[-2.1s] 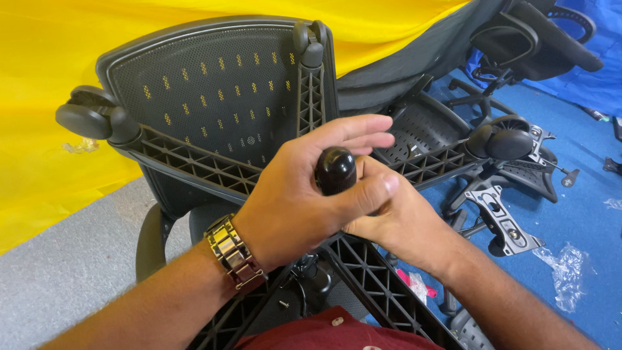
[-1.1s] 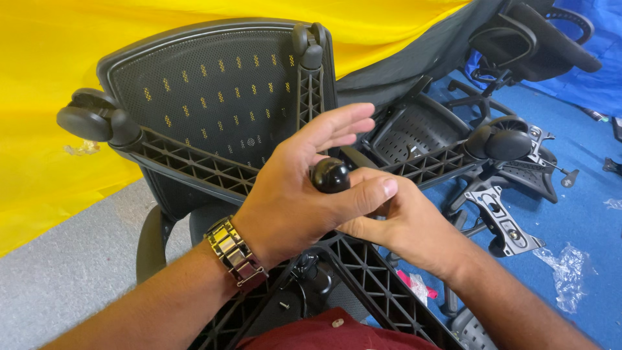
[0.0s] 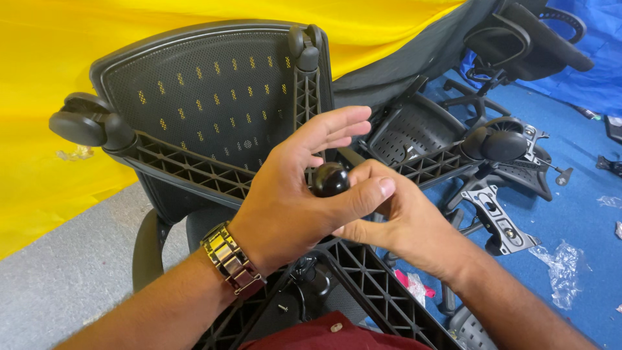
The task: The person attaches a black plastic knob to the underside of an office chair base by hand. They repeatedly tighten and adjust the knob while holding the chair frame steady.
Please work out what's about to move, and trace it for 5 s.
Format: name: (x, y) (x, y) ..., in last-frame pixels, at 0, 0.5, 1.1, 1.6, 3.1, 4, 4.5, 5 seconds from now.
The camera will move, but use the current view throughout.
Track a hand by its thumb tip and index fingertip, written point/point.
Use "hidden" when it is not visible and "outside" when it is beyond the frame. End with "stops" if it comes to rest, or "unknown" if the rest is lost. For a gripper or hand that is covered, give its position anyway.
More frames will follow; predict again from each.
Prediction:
black-handled screwdriver: (330, 182) (352, 148) (324, 177) (309, 164) (369, 159) (361, 164) (356, 165) (342, 183)
left hand: (380, 190)/(361, 114) (357, 167)/(359, 126) (380, 185)/(356, 112) (367, 169)/(351, 128) (377, 183)/(363, 129) (384, 196)/(362, 135) (384, 188)/(367, 119) (397, 205)/(356, 113)
right hand: (339, 226)/(350, 199) (346, 204)/(343, 185) (338, 223)/(335, 195) (342, 210)/(343, 199) (344, 202)/(342, 173) (354, 211)/(344, 180) (351, 208)/(343, 189) (347, 227)/(347, 199)

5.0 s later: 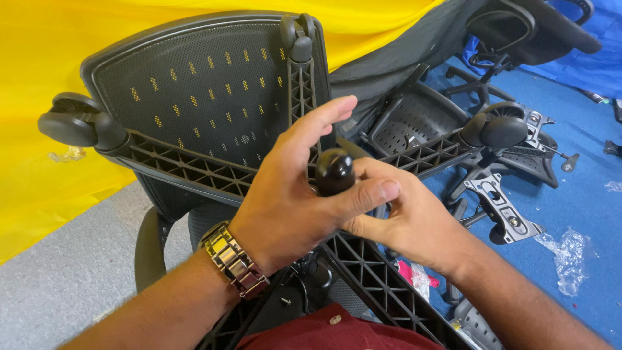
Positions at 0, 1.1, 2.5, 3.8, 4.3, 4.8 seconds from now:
black-handled screwdriver: (335, 176) (338, 187) (342, 168) (338, 181) (351, 144) (352, 159)
left hand: (389, 198)/(347, 104) (414, 207)/(345, 102) (390, 186)/(351, 101) (416, 199)/(363, 106) (361, 168)/(327, 107) (395, 182)/(377, 123)
right hand: (343, 220)/(342, 192) (338, 231)/(326, 200) (342, 214)/(349, 200) (329, 221)/(321, 198) (355, 190)/(347, 184) (332, 201)/(323, 182)

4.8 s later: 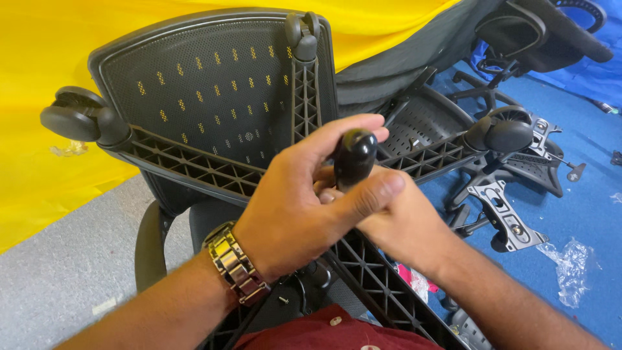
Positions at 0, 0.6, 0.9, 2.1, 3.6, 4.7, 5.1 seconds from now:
black-handled screwdriver: (354, 162) (327, 176) (343, 154) (333, 172) (327, 162) (340, 142) (337, 170)
left hand: (396, 189)/(381, 127) (401, 197)/(339, 96) (378, 181)/(327, 84) (416, 199)/(347, 87) (404, 181)/(341, 93) (353, 142)/(348, 115) (414, 182)/(371, 118)
right hand: (333, 204)/(324, 184) (336, 225)/(328, 201) (348, 205)/(344, 193) (331, 230)/(322, 193) (329, 218)/(320, 188) (351, 178)/(355, 180) (329, 213)/(321, 184)

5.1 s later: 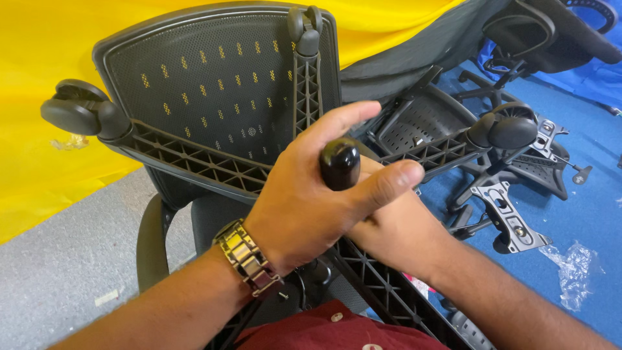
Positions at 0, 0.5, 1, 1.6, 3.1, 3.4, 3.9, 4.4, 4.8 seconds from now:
black-handled screwdriver: (340, 168) (308, 145) (318, 154) (337, 136) (349, 143) (356, 138) (352, 134) (353, 133) (346, 145)
left hand: (419, 183)/(376, 116) (372, 155)/(325, 92) (377, 157)/(354, 150) (365, 155)/(348, 121) (383, 163)/(366, 112) (377, 154)/(362, 115) (378, 153)/(357, 114) (372, 149)/(358, 112) (383, 156)/(362, 111)
right hand: (331, 212)/(324, 183) (353, 190)/(337, 181) (337, 196)/(327, 193) (356, 179)/(350, 177) (344, 195)/(343, 178) (344, 188)/(334, 174) (343, 186)/(333, 173) (342, 188)/(333, 160) (339, 193)/(338, 157)

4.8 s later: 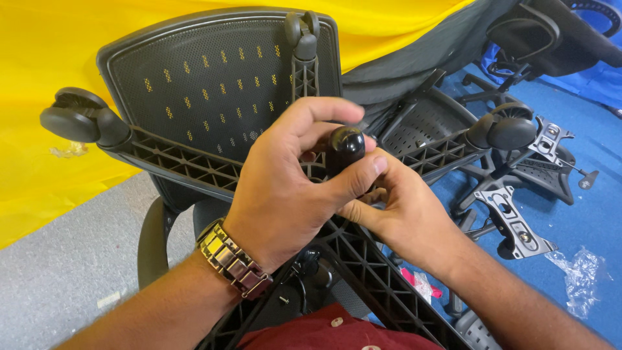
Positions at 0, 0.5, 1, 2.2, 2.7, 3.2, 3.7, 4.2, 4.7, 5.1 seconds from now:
black-handled screwdriver: (345, 155) (352, 145) (364, 154) (356, 149) (355, 148) (357, 142) (353, 149) (349, 156) (353, 149) (360, 145)
left hand: (382, 168)/(361, 122) (380, 164)/(356, 120) (394, 179)/(371, 125) (382, 174)/(369, 121) (382, 171)/(369, 114) (377, 165)/(367, 111) (386, 172)/(371, 120) (387, 179)/(372, 129) (385, 164)/(372, 116) (379, 163)/(376, 115)
right hand: (338, 203)/(337, 166) (340, 196)/(344, 176) (347, 200)/(343, 166) (344, 202)/(340, 158) (338, 201)/(336, 158) (342, 200)/(341, 164) (341, 204)/(335, 163) (343, 206)/(334, 167) (342, 202)/(336, 157) (349, 206)/(340, 189)

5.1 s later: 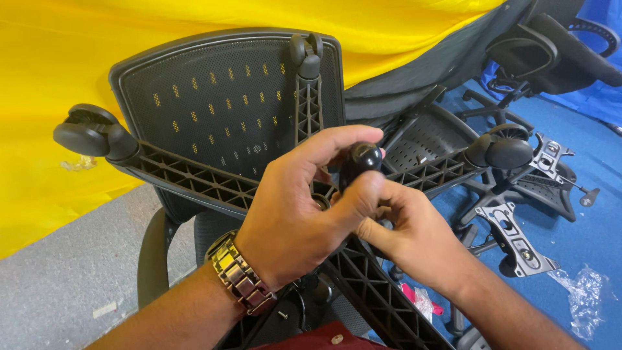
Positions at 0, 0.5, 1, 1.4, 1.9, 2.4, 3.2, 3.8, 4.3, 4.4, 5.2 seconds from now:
black-handled screwdriver: (360, 165) (357, 163) (358, 157) (364, 162) (363, 171) (368, 179) (364, 166) (353, 162) (341, 168) (350, 167) (353, 158)
left hand: (378, 186)/(375, 139) (382, 180)/(374, 142) (373, 177)/(369, 138) (385, 178)/(367, 137) (391, 189)/(376, 134) (398, 201)/(392, 157) (370, 171)/(380, 134) (360, 171)/(369, 137) (377, 171)/(374, 152) (375, 178)/(373, 147) (371, 173)/(364, 136)
right hand: (349, 224)/(340, 206) (350, 221)/(338, 200) (349, 220)/(337, 201) (344, 219)/(345, 185) (340, 225)/(345, 181) (347, 228)/(348, 190) (347, 229)/(339, 200) (345, 222)/(340, 201) (345, 227)/(335, 202) (343, 225)/(338, 195) (341, 217)/(338, 186)

